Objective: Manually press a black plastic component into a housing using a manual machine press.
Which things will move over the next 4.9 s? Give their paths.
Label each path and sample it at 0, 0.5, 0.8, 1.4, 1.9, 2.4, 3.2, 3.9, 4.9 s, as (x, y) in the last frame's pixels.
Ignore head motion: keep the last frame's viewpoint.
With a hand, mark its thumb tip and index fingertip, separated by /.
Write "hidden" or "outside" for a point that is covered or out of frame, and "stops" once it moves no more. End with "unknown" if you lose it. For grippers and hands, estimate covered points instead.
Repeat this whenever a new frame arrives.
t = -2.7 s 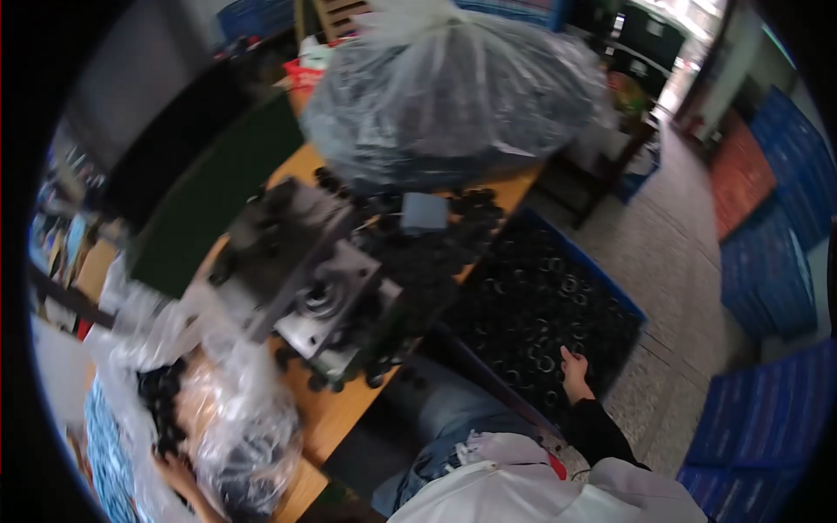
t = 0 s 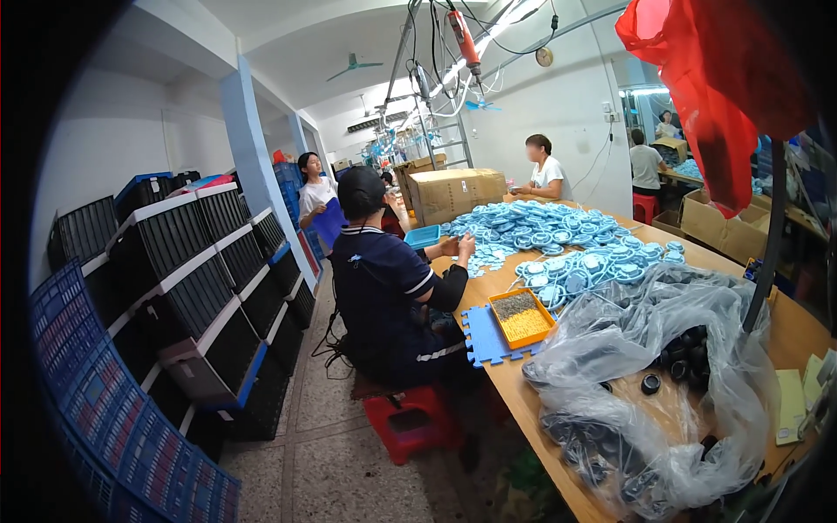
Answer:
black plastic ring cap: (650, 384) (650, 384) (650, 384) (650, 384) (653, 382) (653, 484) outside hidden hidden

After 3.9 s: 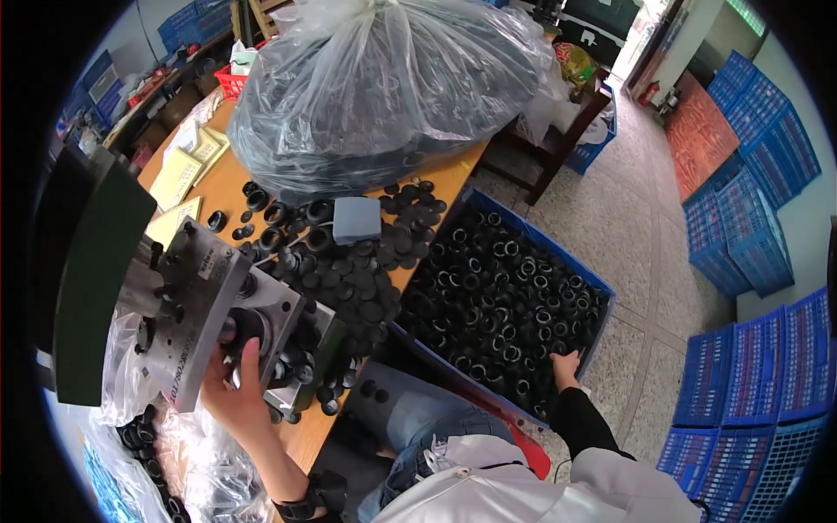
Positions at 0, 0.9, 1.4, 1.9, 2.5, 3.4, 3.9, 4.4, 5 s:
black plastic ring cap: (243, 329) hidden hidden (282, 309) (431, 341) (534, 354) hidden hidden hidden
black plastic ring cap: hidden hidden hidden hidden hidden (234, 442) (247, 382) (245, 363) (255, 348)
black plastic ring cap: hidden hidden hidden hidden hidden hidden hidden (519, 337) (401, 251)
left hand: (246, 342)/(215, 329) outside (218, 507)/(205, 506) (184, 511)/(180, 507) (232, 517)/(234, 504) (241, 452)/(230, 433) (258, 397)/(219, 375) (262, 339)/(236, 335) (271, 328)/(243, 325)
right hand: (550, 354)/(577, 349) (353, 212)/(352, 202) (360, 259)/(361, 234) (385, 335)/(374, 317) (229, 355)/(228, 322) (520, 353)/(539, 345) (534, 375)/(540, 364) (516, 342)/(526, 325) (398, 257)/(396, 233)

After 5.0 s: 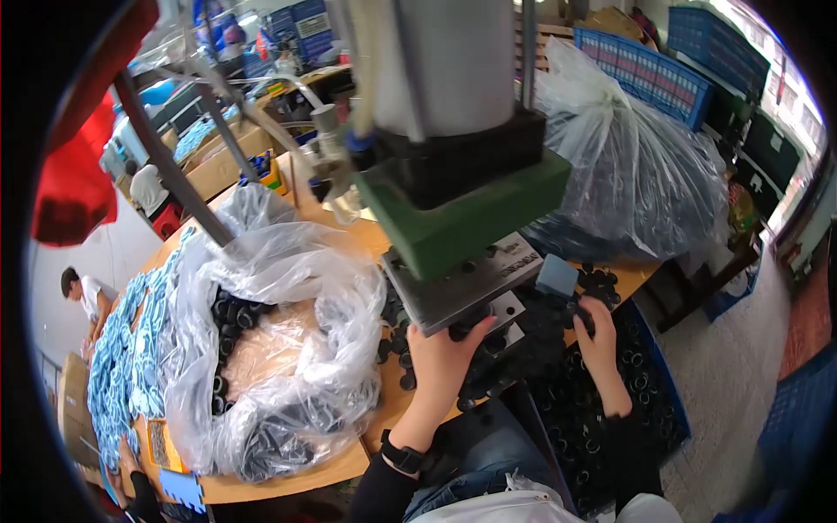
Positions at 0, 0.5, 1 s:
black plastic ring cap: (464, 326) (498, 318) (528, 310)
left hand: (489, 319)/(465, 304) (422, 396)/(389, 365) (226, 393)/(222, 384)
right hand: (578, 320)/(585, 302) (535, 284)/(545, 265) (520, 317)/(526, 285)

